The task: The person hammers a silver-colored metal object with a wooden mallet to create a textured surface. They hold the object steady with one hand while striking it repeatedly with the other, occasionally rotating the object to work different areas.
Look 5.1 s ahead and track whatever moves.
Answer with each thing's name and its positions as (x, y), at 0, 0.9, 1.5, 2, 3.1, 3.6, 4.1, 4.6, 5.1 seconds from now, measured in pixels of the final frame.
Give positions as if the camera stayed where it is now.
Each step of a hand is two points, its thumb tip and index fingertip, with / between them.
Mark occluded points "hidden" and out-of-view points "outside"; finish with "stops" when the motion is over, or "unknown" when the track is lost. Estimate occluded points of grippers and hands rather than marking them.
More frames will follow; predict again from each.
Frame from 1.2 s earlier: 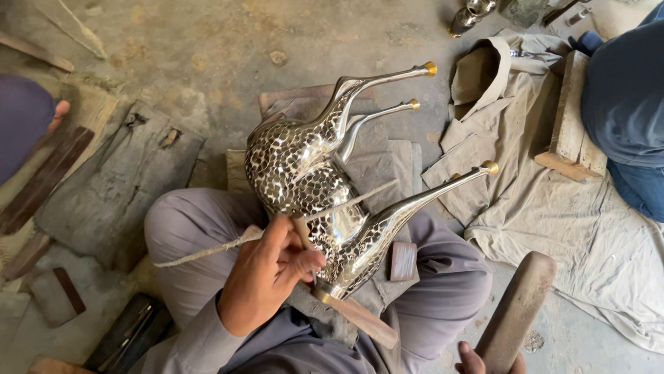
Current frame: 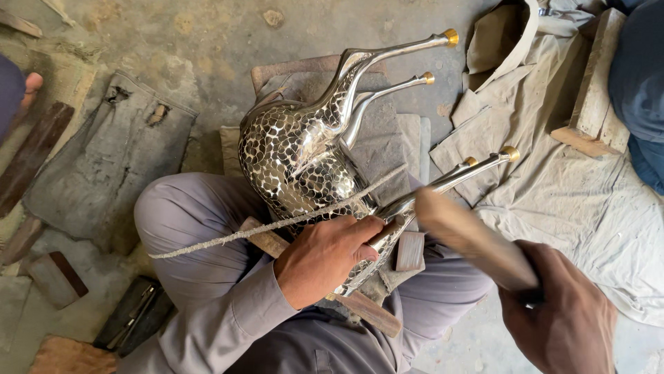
wooden mallet stick: (490, 252) (488, 228) (478, 232) (489, 224) (473, 238) (485, 239) (481, 254) (495, 250) (467, 241)
small metal chisel punch: hidden (352, 237) (349, 237) (352, 237) (358, 237) (363, 236) (369, 230) (325, 238) (319, 260)
left hand: (374, 252)/(378, 227) (358, 254)/(349, 238) (359, 254)/(347, 244) (357, 256)/(349, 241) (360, 260)/(354, 236) (359, 260)/(358, 236) (365, 255)/(365, 227) (337, 254)/(332, 230) (341, 264)/(332, 261)
right hand: (498, 275)/(516, 244) (511, 247)/(509, 202) (491, 257)/(492, 207) (493, 259)/(496, 197) (492, 264)/(498, 214) (507, 282)/(501, 230) (507, 278)/(511, 225) (523, 289)/(520, 228) (489, 239)/(481, 210)

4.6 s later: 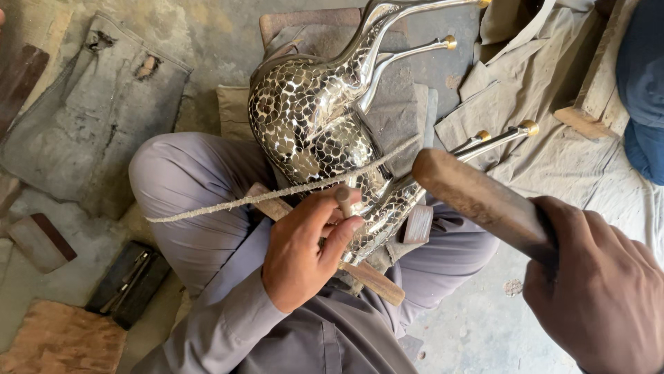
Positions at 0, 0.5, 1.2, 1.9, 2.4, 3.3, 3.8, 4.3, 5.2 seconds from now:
wooden mallet stick: (516, 221) (496, 210) (462, 196) (463, 198) (504, 215) (493, 228) (532, 185) (484, 187) (540, 133)
small metal chisel punch: (345, 204) (336, 227) (336, 220) (339, 219) hidden hidden (371, 200) (366, 199) (376, 174)
left hand: (358, 221)/(353, 196) (358, 232)/(349, 228) (358, 229)/(348, 227) (359, 231)/(350, 224) (359, 231)/(351, 226) (357, 229)/(348, 221) (373, 221)/(372, 204) (374, 221)/(365, 211) (387, 192)/(377, 186)
right hand: (540, 260)/(544, 200) (519, 209)/(516, 179) (491, 213)/(481, 167) (501, 215)/(492, 188) (498, 218)/(491, 185) (508, 239)/(490, 198) (523, 223)/(548, 178) (505, 211)/(504, 166) (527, 179)/(556, 123)

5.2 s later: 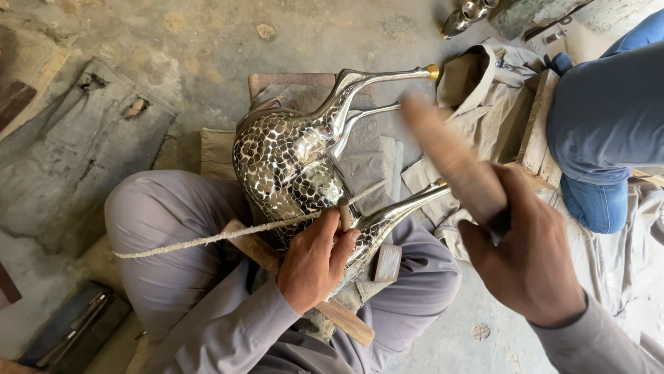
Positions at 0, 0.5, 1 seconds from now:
wooden mallet stick: (474, 185) (448, 181) (461, 171)
right hand: (468, 222)/(484, 178) (464, 195)/(459, 156) (462, 206)/(464, 160)

